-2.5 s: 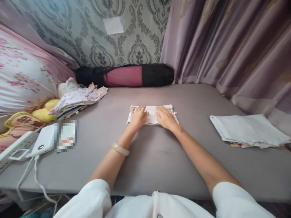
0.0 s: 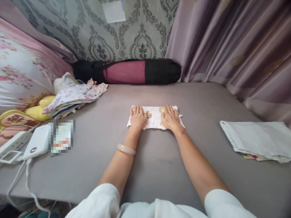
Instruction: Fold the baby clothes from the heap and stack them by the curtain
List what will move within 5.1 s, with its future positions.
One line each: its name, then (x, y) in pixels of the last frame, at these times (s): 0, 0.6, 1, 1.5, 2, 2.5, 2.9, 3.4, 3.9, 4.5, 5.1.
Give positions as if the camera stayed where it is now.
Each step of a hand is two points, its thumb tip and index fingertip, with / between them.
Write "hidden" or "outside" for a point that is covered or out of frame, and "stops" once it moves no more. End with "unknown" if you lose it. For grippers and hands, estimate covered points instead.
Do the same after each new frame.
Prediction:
left hand: (147, 112)/(141, 107) (143, 111)/(137, 107) (141, 111)/(136, 107) (137, 111)/(133, 107) (122, 103)/(127, 105) (116, 107)/(119, 106) (117, 108)/(118, 107) stops
right hand: (163, 113)/(165, 107) (165, 112)/(168, 107) (168, 112)/(171, 107) (171, 111)/(175, 107) (167, 112)/(171, 107) (161, 113)/(163, 108) (158, 113)/(161, 108) (153, 113)/(157, 108) (147, 114)/(151, 108) (142, 114)/(146, 108) (136, 114)/(141, 108)

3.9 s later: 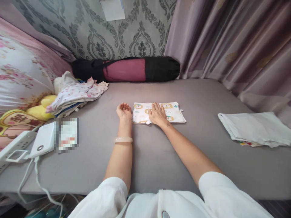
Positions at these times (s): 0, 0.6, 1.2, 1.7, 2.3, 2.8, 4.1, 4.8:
left hand: (122, 105)/(123, 104) (122, 105)/(123, 104) (122, 105)/(123, 104) (122, 105)/(122, 104) (118, 103)/(119, 103) (132, 98)/(134, 100) (155, 113)/(155, 108) (141, 108)/(139, 108)
right hand: (149, 110)/(153, 104) (145, 110)/(148, 104) (140, 110)/(143, 105) (136, 110)/(140, 104) (131, 111)/(133, 104) (143, 110)/(146, 104) (161, 110)/(162, 105) (183, 108)/(181, 110)

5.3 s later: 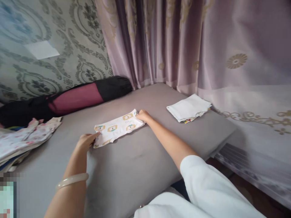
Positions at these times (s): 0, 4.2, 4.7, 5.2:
white cloth with orange cartoon print: (118, 128) hidden hidden (144, 120)
pink patterned long-sleeve baby shirt: (25, 137) hidden (0, 142) (38, 116)

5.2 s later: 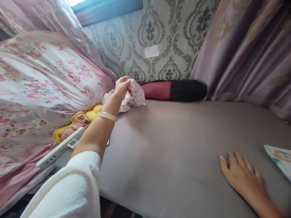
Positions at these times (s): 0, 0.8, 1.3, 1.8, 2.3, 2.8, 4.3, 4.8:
pink patterned long-sleeve baby shirt: (134, 95) (179, 104) (173, 110) (184, 124) (197, 121) (198, 118) (189, 106) (197, 119)
left hand: (131, 81)/(129, 77) (183, 99)/(181, 81) (172, 97)/(169, 98) (173, 100)/(170, 104) (185, 113)/(181, 110) (170, 97)/(169, 97) (164, 73)/(162, 73) unknown
right hand: (222, 159)/(227, 154) (171, 113)/(170, 116) (183, 110)/(185, 111) (191, 110)/(187, 112) (208, 101)/(202, 102) (233, 98)/(232, 100) (251, 69)/(241, 76) (263, 78)/(248, 87)

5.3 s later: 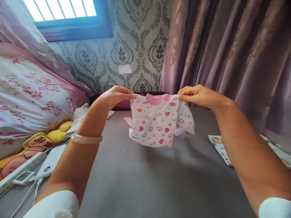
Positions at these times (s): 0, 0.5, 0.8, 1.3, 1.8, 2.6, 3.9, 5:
pink patterned long-sleeve baby shirt: (156, 120) (156, 117) (157, 113) (153, 123) (154, 158) (151, 151) (149, 149) (146, 152)
left hand: (138, 96)/(135, 98) (135, 91)/(136, 93) (134, 92)/(136, 91) (117, 93)/(118, 93) (136, 125)/(136, 127) (136, 122)/(137, 124) (117, 138)/(112, 139) (107, 128)/(107, 126)
right hand: (180, 97)/(179, 101) (176, 88)/(175, 93) (181, 90)/(180, 90) (188, 91)/(184, 91) (167, 122)/(168, 123) (162, 121)/(163, 122) (149, 130)/(153, 124) (148, 130)/(153, 124)

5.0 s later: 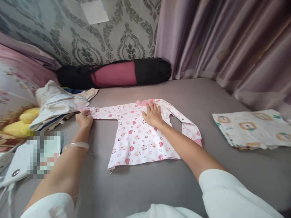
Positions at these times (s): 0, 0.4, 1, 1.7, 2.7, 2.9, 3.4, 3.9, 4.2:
right hand: (143, 112)/(147, 104) (171, 110)/(169, 109) (196, 126)/(196, 125) (188, 130)/(188, 127) (209, 102)/(206, 101) (197, 104)/(196, 102) (172, 136)/(176, 143) (170, 148)/(181, 156) (172, 150)/(185, 157)

